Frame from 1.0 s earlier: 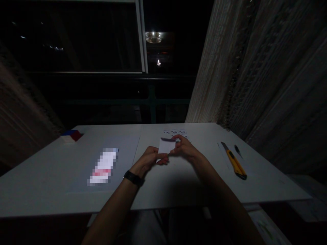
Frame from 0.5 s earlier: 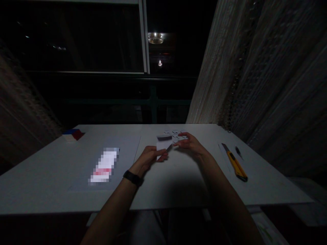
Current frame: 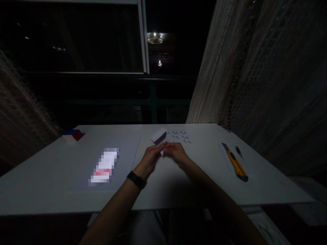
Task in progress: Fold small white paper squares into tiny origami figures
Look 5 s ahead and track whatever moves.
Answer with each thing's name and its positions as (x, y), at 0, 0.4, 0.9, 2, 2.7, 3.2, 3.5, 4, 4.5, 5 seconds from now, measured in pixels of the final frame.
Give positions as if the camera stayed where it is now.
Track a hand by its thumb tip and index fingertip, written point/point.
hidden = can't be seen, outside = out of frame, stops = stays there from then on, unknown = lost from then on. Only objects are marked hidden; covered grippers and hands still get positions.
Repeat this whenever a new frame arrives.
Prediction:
folded white paper: (159, 139) (159, 139) (154, 137) (177, 138) (167, 148) (165, 146) (166, 148) (177, 155) (178, 154) (181, 151)
left hand: (164, 145)/(166, 147) (163, 144)/(164, 145) (160, 141)/(161, 142) (171, 154)/(171, 155) (162, 143)/(161, 146) (160, 143)/(161, 147) (161, 143)/(161, 148) (167, 150)/(166, 150) (165, 151)/(168, 146) (162, 152)/(167, 144)
right hand: (163, 149)/(164, 150) (162, 152)/(162, 153) (159, 150)/(158, 153) (182, 135)/(187, 133) (170, 146)/(168, 146) (171, 140)/(168, 150) (167, 151)/(173, 151) (175, 151)/(175, 149) (180, 151)/(174, 143) (184, 149)/(178, 143)

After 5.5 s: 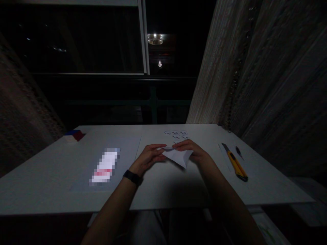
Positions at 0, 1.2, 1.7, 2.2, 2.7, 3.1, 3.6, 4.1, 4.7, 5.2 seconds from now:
folded white paper: (178, 157) (163, 159) (163, 165) (165, 161) (164, 158) (163, 155) (165, 154) stops
left hand: (164, 152)/(165, 147) (165, 148)/(162, 149) (170, 157)/(170, 152) (166, 153)/(168, 149) (167, 150)/(168, 146) (164, 146)/(165, 144) (165, 147)/(165, 143) (166, 147)/(167, 144) stops
right hand: (177, 151)/(174, 147) (171, 142)/(169, 134) (172, 152)/(171, 151) (169, 148)/(172, 149) (168, 145)/(170, 147) (167, 143)/(166, 146) (168, 142)/(167, 144) (168, 143)/(167, 143) (169, 142)/(169, 143) (169, 142)/(170, 143)

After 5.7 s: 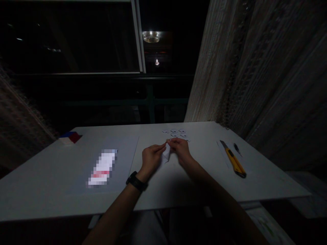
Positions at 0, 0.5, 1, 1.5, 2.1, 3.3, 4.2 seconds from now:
left hand: (165, 148)/(167, 145) (165, 148)/(167, 145) (165, 148)/(167, 146) (166, 149)/(167, 146) (164, 147)/(165, 144) (163, 147)/(162, 144) (161, 146)/(159, 142)
right hand: (167, 141)/(169, 142) (167, 141)/(169, 142) (168, 142)/(169, 142) (169, 141)/(171, 142) (166, 142)/(168, 144) (164, 146)/(167, 148) (163, 148)/(165, 151)

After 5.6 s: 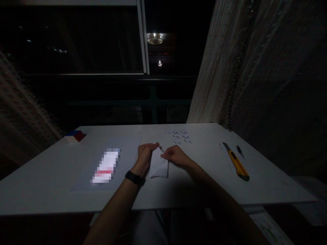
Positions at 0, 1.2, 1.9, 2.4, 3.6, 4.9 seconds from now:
folded white paper: (159, 163) (156, 162) (159, 162) (160, 159) (163, 163) (161, 172)
left hand: (160, 144)/(159, 146) (152, 140)/(153, 141) (152, 139)/(154, 140) (162, 145)/(162, 148) (168, 161)/(166, 161) (168, 174)/(170, 170)
right hand: (161, 156)/(165, 159) (160, 156)/(165, 162) (163, 157)/(166, 161) (163, 154)/(163, 155) (171, 158)/(167, 144) (178, 156)/(173, 147)

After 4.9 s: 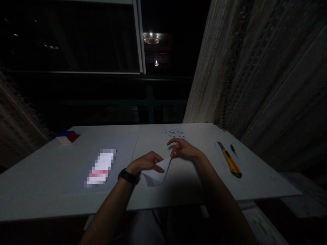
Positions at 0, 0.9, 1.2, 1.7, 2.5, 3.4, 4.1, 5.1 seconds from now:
folded white paper: (157, 171) (160, 151) (161, 148) (163, 158) (159, 153) (160, 164) (156, 153) (162, 148)
left hand: (165, 173)/(166, 169) (154, 139)/(159, 144) (159, 144)/(161, 144) (164, 154)/(166, 154) (159, 148)/(162, 147) (166, 153)/(164, 154) (157, 144)/(157, 145) (158, 143)/(156, 141)
right hand: (174, 155)/(169, 146) (164, 146)/(162, 141) (166, 144)/(164, 139) (168, 149)/(166, 146) (175, 149)/(171, 146) (166, 151)/(166, 149) (163, 151)/(163, 139) (166, 142)/(167, 140)

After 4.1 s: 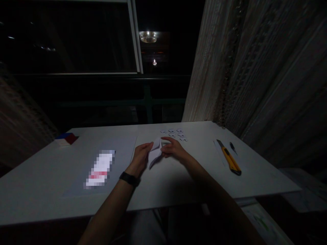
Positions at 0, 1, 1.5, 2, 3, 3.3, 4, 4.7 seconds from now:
folded white paper: (155, 153) (161, 148) (162, 152) (162, 148) (162, 151) (160, 148) (160, 149) (162, 152)
left hand: (155, 144)/(155, 145) (156, 143)/(154, 141) (158, 144)/(159, 145) (159, 146)/(157, 142) (161, 147)/(162, 144) (158, 144)/(157, 143) (158, 144)/(157, 143) (160, 146)/(159, 147)
right hand: (162, 151)/(161, 139) (165, 142)/(166, 140) (162, 146)/(163, 144) (164, 142)/(169, 141) (165, 144)/(166, 143) (165, 141)/(167, 140) (163, 142)/(163, 143) (164, 142)/(163, 143)

